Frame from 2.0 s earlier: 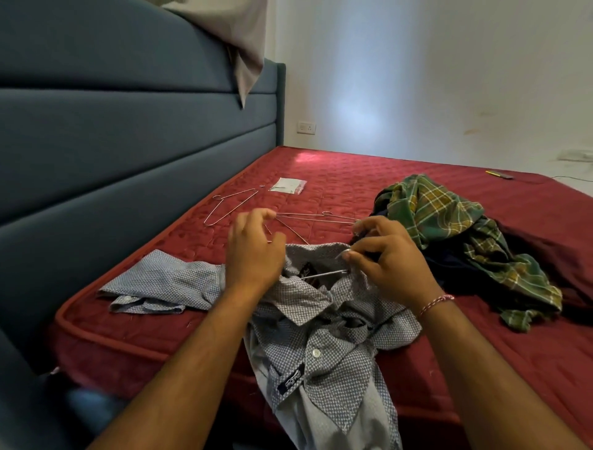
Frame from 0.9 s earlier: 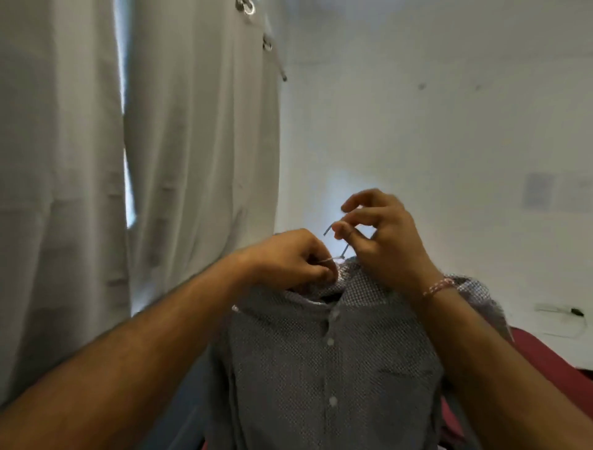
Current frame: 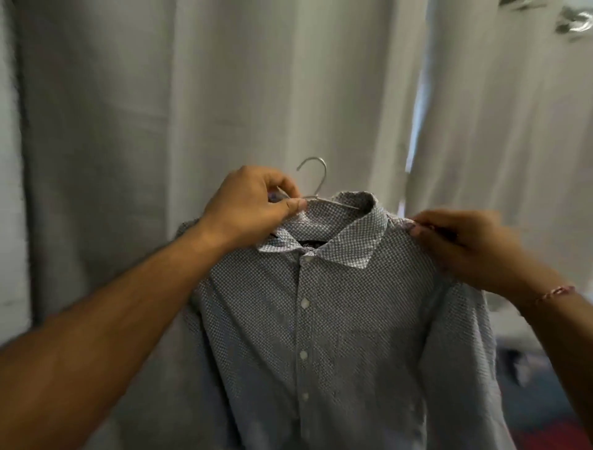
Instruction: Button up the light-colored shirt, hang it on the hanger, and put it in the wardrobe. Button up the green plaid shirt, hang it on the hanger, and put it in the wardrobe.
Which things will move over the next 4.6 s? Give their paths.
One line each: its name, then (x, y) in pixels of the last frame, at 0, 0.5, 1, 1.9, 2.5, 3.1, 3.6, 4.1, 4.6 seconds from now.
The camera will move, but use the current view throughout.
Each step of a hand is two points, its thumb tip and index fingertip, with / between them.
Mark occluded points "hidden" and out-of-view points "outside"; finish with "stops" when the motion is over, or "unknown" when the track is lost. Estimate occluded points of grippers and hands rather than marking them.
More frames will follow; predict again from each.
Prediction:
light grey checked shirt: (329, 339) outside hidden hidden hidden hidden hidden hidden hidden
silver wire hanger: (316, 197) outside hidden hidden hidden hidden hidden hidden hidden
left hand: (307, 204)/(299, 200) outside unknown
right hand: (414, 221)/(404, 224) outside outside unknown

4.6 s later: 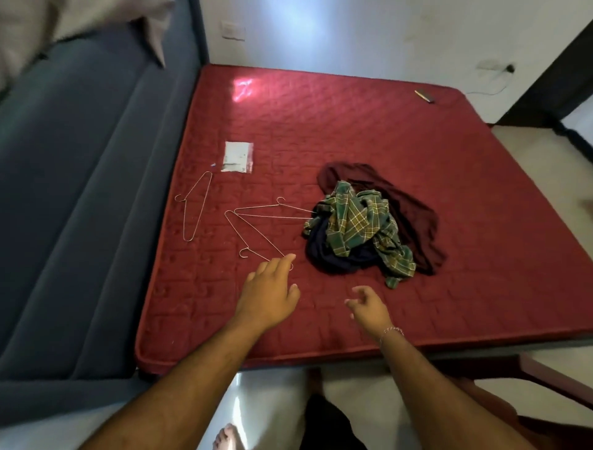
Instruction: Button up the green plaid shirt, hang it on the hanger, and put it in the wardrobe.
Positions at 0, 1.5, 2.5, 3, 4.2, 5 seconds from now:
green plaid shirt: (361, 225) (401, 163) outside outside (319, 155) (298, 186)
left hand: (295, 284)/(290, 253) (410, 99)/(417, 93) outside outside outside outside
right hand: (346, 304)/(350, 296) (428, 91)/(429, 64) outside outside outside (548, 19)/(551, 30)

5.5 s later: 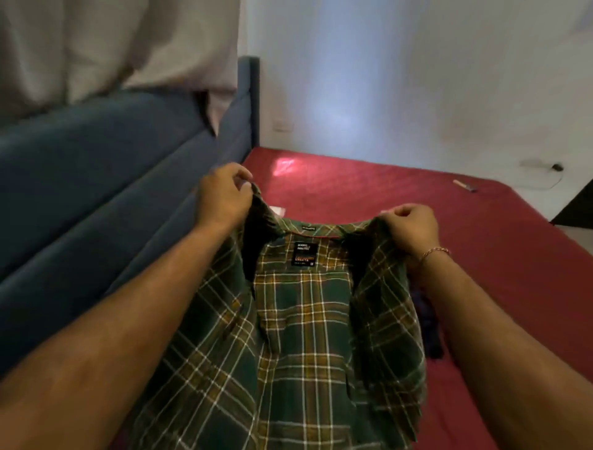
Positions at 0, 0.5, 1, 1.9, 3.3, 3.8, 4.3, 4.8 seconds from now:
green plaid shirt: (301, 348) (282, 397) (283, 401) (283, 401) (281, 404) stops
left hand: (243, 186)/(250, 179) (275, 353)/(278, 355) (281, 370)/(277, 365) (281, 366)/(287, 364) (282, 365)/(282, 368) stops
right hand: (381, 215)/(382, 226) (295, 350)/(297, 357) (300, 360)/(303, 369) (294, 363)/(295, 365) (293, 368)/(288, 370) (287, 371)/(288, 373) (286, 374)/(287, 376) (288, 372)/(291, 372)

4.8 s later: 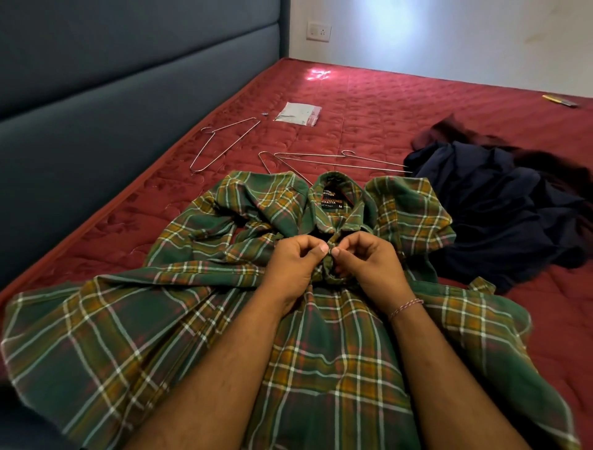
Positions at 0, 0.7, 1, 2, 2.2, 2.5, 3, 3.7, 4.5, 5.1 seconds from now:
green plaid shirt: (324, 302) (333, 322) (333, 328) (335, 313) (336, 316) (332, 316) (329, 311) (324, 300) (334, 309) (328, 319)
left hand: (324, 246)/(329, 250) (317, 247)/(320, 245) (297, 246)/(296, 245) (326, 300)/(322, 304) (323, 302)/(320, 299) (329, 303)/(322, 290) (322, 246)/(325, 247) (322, 217)/(319, 214) (332, 274)/(323, 278) (323, 266)/(319, 273)
right hand: (334, 251)/(339, 253) (381, 268)/(380, 271) (415, 257)/(418, 264) (367, 304)/(378, 313) (370, 304)/(379, 311) (369, 306)/(378, 314) (382, 248)/(387, 244) (389, 231)/(392, 224) (371, 266)/(373, 277) (364, 276)/(366, 287)

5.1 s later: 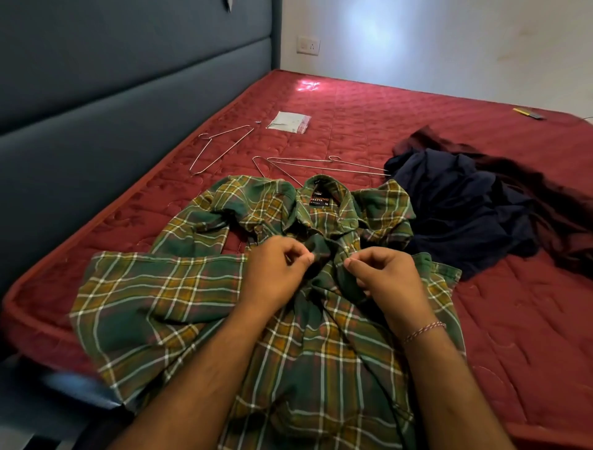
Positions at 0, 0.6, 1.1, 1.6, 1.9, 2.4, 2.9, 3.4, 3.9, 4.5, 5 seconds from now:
green plaid shirt: (315, 297) (316, 301) (314, 304) (312, 308) (315, 309) (315, 307) (318, 310) (317, 314) (316, 285) (321, 301) (315, 308)
left hand: (311, 253)/(308, 259) (320, 261)/(322, 269) (319, 260)/(322, 271) (320, 263)/(328, 274) (324, 263)/(329, 275) (320, 267)/(328, 276) (321, 270)/(328, 271) (309, 287)/(310, 285) (285, 180)/(288, 178) (313, 276)/(324, 266) (316, 305)/(303, 297)
right hand: (345, 260)/(346, 269) (339, 266)/(342, 266) (337, 272)/(333, 265) (328, 273)/(331, 270) (328, 275)/(332, 271) (330, 275)/(330, 274) (335, 276)/(338, 278) (359, 292)/(360, 293) (407, 187)/(412, 194) (343, 279)/(348, 284) (345, 283)/(348, 289)

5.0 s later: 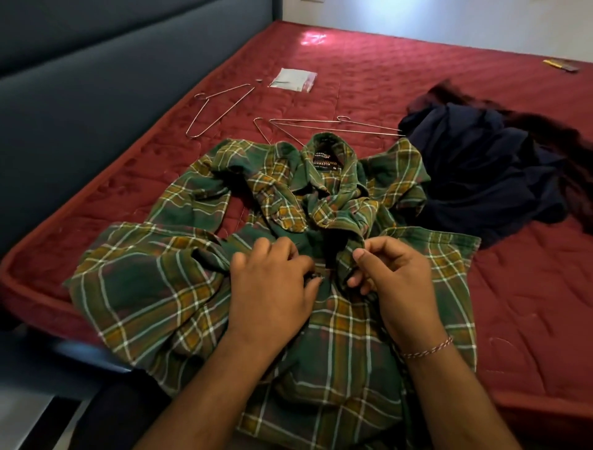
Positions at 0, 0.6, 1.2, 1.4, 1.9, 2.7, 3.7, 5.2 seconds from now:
green plaid shirt: (322, 278) (323, 281) (325, 281) (321, 282) (320, 282) (319, 286) (316, 291) (313, 291)
left hand: (323, 275)/(310, 267) (331, 272)/(313, 271) (322, 254)/(317, 259) (312, 254)/(318, 244) (326, 252)/(328, 247) (321, 261)/(320, 246) (317, 259)/(319, 264) (315, 261)/(308, 275)
right hand: (354, 252)/(358, 259) (346, 257)/(348, 260) (346, 249)/(350, 256) (335, 252)/(337, 257) (329, 258)/(334, 264) (330, 262)/(336, 261) (328, 266)/(330, 259) (325, 268)/(330, 270)

